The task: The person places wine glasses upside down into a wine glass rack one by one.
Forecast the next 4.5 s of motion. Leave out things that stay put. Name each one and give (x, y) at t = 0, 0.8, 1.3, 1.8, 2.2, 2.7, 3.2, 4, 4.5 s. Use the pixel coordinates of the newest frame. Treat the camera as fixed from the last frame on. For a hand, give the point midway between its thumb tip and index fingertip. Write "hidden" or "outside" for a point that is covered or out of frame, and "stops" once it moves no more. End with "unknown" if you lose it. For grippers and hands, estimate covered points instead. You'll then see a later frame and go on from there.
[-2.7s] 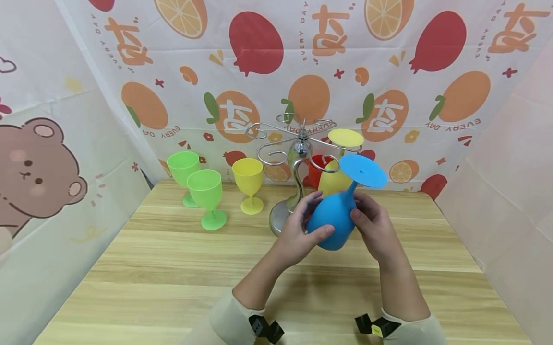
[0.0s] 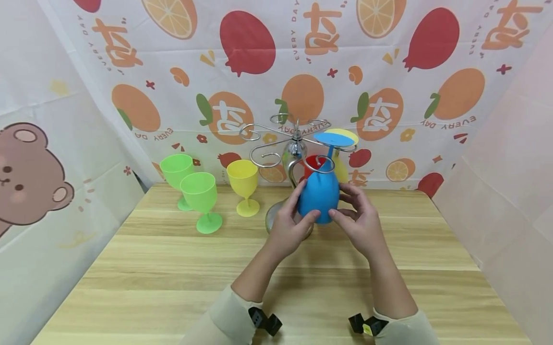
blue plastic wine glass: (323, 183) (314, 186) (313, 188) stops
right hand: (321, 198) (315, 200) (315, 200) (314, 202) stops

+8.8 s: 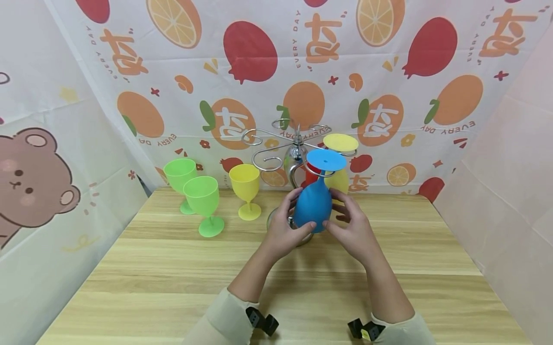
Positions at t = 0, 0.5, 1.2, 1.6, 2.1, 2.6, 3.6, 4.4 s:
blue plastic wine glass: (316, 195) (316, 195) (316, 196) (316, 196) (316, 195) (317, 195) (325, 194) (330, 191)
left hand: (294, 205) (294, 205) (270, 186) (280, 188) (284, 191) (284, 191) (284, 194) (282, 198)
right hand: (311, 207) (311, 207) (312, 203) (312, 200) (307, 198) (308, 200) (315, 198) (319, 194)

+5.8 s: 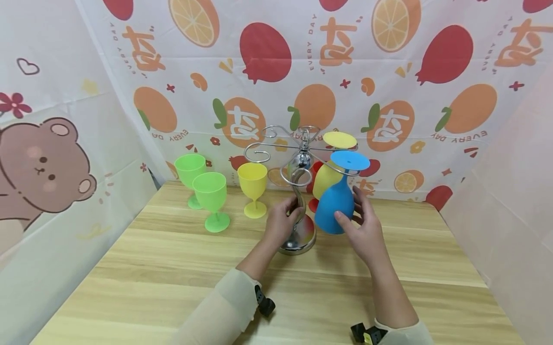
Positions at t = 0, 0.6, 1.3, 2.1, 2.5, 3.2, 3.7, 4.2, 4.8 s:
green plastic wine glass: (213, 199) (213, 199) (213, 199) (213, 199) (213, 199) (219, 202) (219, 205) (232, 222) (252, 228)
left hand: (288, 203) (279, 205) (245, 208) (209, 177) (211, 178) (209, 182) (206, 180) (219, 192) (229, 200)

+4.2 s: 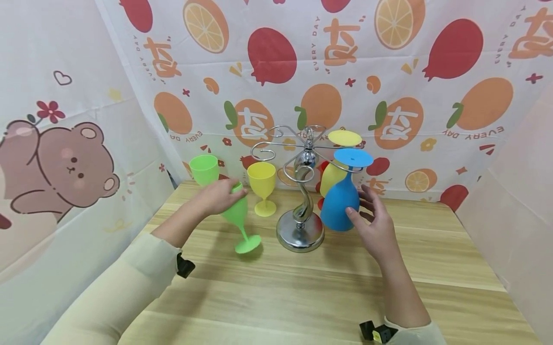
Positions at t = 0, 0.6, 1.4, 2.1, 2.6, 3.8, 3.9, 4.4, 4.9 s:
green plastic wine glass: (238, 214) (256, 219) (237, 205) (219, 191) (219, 190) (223, 194) stops
left hand: (229, 189) (238, 196) (232, 200) (225, 192) (222, 193) (225, 200) (226, 200) (221, 193) (230, 198)
right hand: (341, 196) (347, 194) (358, 192) (275, 211) (227, 203) (232, 191) (233, 192) (238, 192) (243, 192)

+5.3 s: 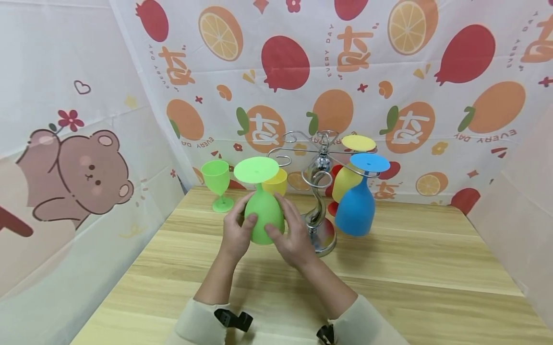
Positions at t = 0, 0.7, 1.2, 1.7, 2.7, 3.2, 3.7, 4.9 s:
green plastic wine glass: (262, 204) (285, 210) (307, 208) (321, 207) (329, 197) (323, 191) (315, 193) (310, 197)
left hand: (243, 202) (260, 206) (277, 214) (294, 217) (296, 204) (293, 201) (288, 200) (286, 202)
right hand: (256, 208) (276, 226) (296, 223) (310, 221) (317, 209) (312, 207) (309, 208) (300, 213)

